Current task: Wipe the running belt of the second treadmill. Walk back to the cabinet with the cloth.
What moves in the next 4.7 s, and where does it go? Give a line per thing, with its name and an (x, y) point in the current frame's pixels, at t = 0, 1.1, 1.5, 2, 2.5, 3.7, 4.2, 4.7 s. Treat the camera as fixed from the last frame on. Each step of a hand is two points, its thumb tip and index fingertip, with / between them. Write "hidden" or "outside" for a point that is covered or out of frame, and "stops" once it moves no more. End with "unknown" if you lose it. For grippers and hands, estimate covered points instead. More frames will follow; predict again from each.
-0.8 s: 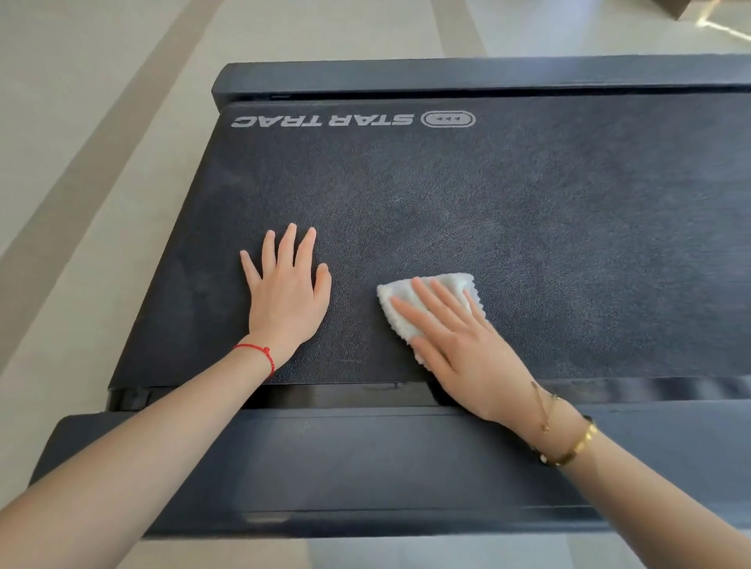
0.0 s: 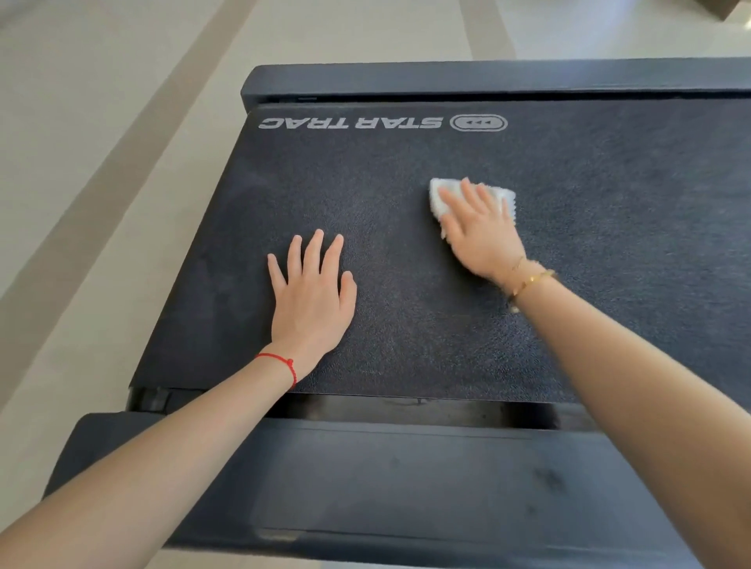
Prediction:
grey and white striped cloth: (472, 209) (410, 273) (403, 270) (396, 269) (189, 25) hidden hidden hidden
left hand: (343, 272)/(334, 236) (331, 273)/(325, 238) (331, 274)/(326, 241) (316, 267)/(315, 239) outside unknown
right hand: (449, 213)/(446, 189) (411, 269)/(438, 237) (414, 269)/(424, 254) (403, 258)/(413, 236) (193, 9)/outside unknown

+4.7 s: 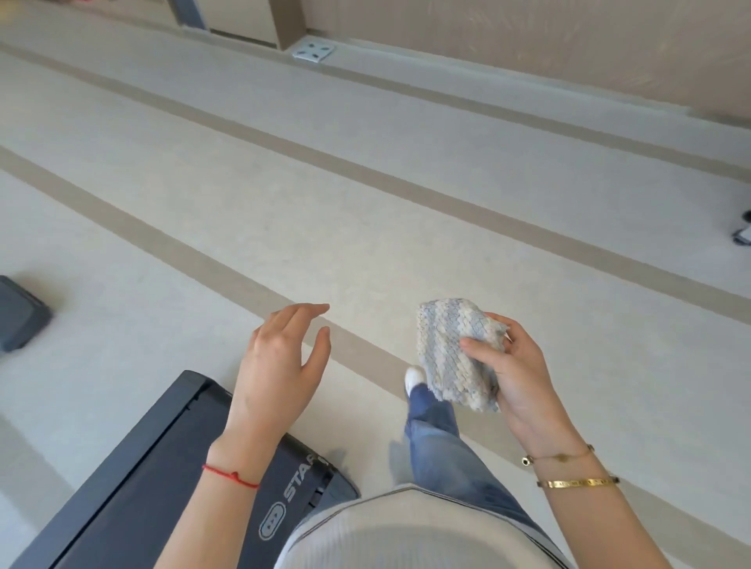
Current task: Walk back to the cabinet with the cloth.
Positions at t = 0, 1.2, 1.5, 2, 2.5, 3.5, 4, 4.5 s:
grey and white striped cloth: (459, 352) (271, 34) (255, 10) outside outside outside outside outside
left hand: (320, 332)/(323, 312) (198, 29)/(198, 24) (188, 1)/outside outside outside outside outside outside
right hand: (459, 343)/(474, 315) (269, 26)/(272, 21) (254, 2)/outside outside outside outside outside outside

